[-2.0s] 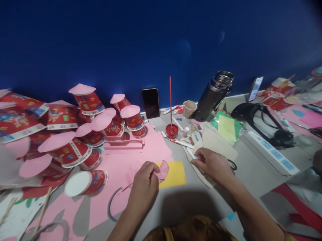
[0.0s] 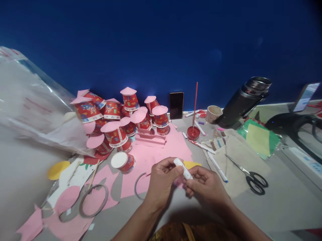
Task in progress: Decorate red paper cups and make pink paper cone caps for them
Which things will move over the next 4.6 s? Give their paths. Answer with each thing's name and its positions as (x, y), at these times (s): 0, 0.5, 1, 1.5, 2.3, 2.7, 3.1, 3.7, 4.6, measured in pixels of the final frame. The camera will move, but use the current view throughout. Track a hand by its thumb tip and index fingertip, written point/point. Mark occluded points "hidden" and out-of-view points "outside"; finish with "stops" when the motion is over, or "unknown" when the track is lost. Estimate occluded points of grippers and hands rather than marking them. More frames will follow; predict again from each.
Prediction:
pink paper circle cone cap: (180, 181) (180, 182) (184, 176) (185, 182) (186, 178) (186, 179) (187, 178) (183, 177) (185, 173)
white glue stick: (183, 169) (184, 168) (202, 175) (190, 175) (194, 168) (191, 170) (192, 168) (205, 160) (197, 164)
left hand: (187, 166)/(183, 164) (187, 165)/(185, 163) (179, 175)/(183, 170) (181, 180)/(182, 184) (182, 184)/(182, 184) (183, 185)/(182, 184) (183, 184)/(183, 184) (178, 181)/(181, 175) (182, 174)/(175, 161)
right hand: (182, 181)/(186, 180) (184, 176)/(185, 176) (204, 175)/(202, 174) (189, 175)/(187, 175) (191, 170)/(191, 168) (190, 172)/(190, 169) (190, 171)/(189, 170) (208, 162)/(208, 158) (189, 172)/(191, 179)

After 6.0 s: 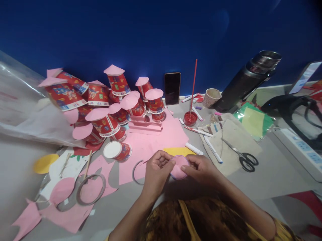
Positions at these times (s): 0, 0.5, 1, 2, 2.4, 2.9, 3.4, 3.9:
left hand: (177, 161)/(170, 161) (178, 162)/(174, 160) (175, 165)/(173, 168) (177, 162)/(179, 165) (173, 159)/(170, 162) (175, 161)/(174, 162) (174, 161)/(172, 167) (179, 163)/(176, 168)
right hand: (183, 168)/(191, 170) (181, 165)/(190, 169) (180, 160)/(181, 166) (177, 163)/(179, 172) (182, 161)/(182, 166) (181, 164)/(181, 169) (176, 164)/(178, 166) (179, 162)/(182, 169)

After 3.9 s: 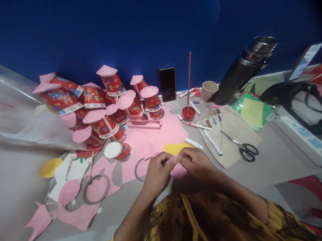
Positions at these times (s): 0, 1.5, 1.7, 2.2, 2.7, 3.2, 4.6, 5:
pink paper circle cone cap: (178, 167) (177, 168) (178, 168) (176, 166) (176, 164) (177, 169) (175, 165) (173, 160)
left hand: (178, 159)/(177, 163) (173, 158)/(172, 166) (173, 158)/(173, 165) (174, 159)/(175, 165) (172, 157)/(172, 165) (176, 160)/(177, 165) (177, 157)/(178, 157) (175, 151)/(175, 152)
right hand: (179, 157)/(182, 164) (179, 158)/(181, 163) (179, 158)/(182, 162) (180, 161)/(185, 166) (181, 160)/(188, 165) (181, 162)/(190, 168) (239, 148)/(237, 145) (246, 154)/(248, 155)

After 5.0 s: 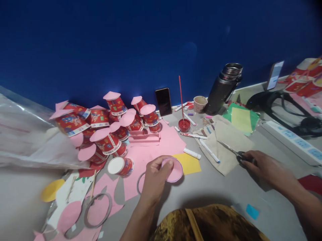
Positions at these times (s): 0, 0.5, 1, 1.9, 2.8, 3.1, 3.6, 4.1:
black-handled scissors: (236, 153) (191, 166) (184, 171) (184, 172) (184, 173) (184, 174) (184, 175) (184, 177)
left hand: (174, 161)/(175, 162) (169, 158)/(172, 162) (167, 159)/(171, 166) (168, 161)/(170, 169) (168, 161)/(172, 167) (168, 161)/(172, 168) (168, 162)/(172, 169) (169, 164)/(170, 174)
right hand: (244, 160)/(246, 161) (191, 184)/(195, 179) (187, 185)/(189, 182) (187, 187)/(190, 184) (186, 187)/(190, 184) (188, 187)/(190, 186) (188, 188)/(190, 187) (188, 191)/(192, 189)

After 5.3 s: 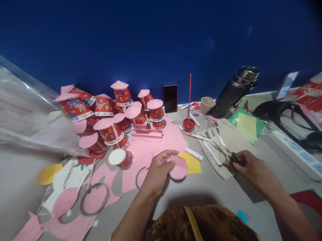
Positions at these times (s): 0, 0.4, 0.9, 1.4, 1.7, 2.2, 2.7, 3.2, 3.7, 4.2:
pink paper circle cone cap: (177, 167) (174, 166) (175, 162) (179, 166) (180, 167) (182, 154) (171, 156) (172, 156) (173, 154) (175, 154)
white glue stick: (194, 154) (194, 154) (194, 154) (194, 154) (194, 154) (194, 154) (194, 154) (194, 154) (195, 151) (180, 157)
left hand: (180, 163)/(179, 154) (177, 160)/(177, 156) (173, 157)/(174, 150) (177, 160)/(181, 158) (177, 159)/(181, 160) (176, 156)/(179, 144) (175, 152)/(173, 155) (177, 152)/(171, 150) (174, 153)/(175, 146) (177, 154)/(177, 146)
right hand: (227, 159)/(238, 161) (231, 160)/(238, 160) (235, 157)/(238, 162) (180, 158)/(181, 165) (179, 159)/(181, 165) (190, 151)/(186, 154) (201, 152)/(198, 157) (213, 154)/(213, 158) (192, 153)/(194, 152) (177, 157)/(179, 156)

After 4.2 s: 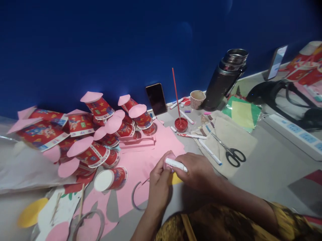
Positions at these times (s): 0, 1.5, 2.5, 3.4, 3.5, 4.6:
white glue stick: (176, 165) (178, 160) (177, 162) (179, 160) stops
left hand: (172, 164)/(171, 153) (168, 162)/(169, 153) (167, 162)/(175, 161) (169, 165)/(168, 153) stops
right hand: (173, 165)/(175, 164) (177, 160)/(175, 159) (175, 162)/(173, 161) (178, 159)/(176, 160) stops

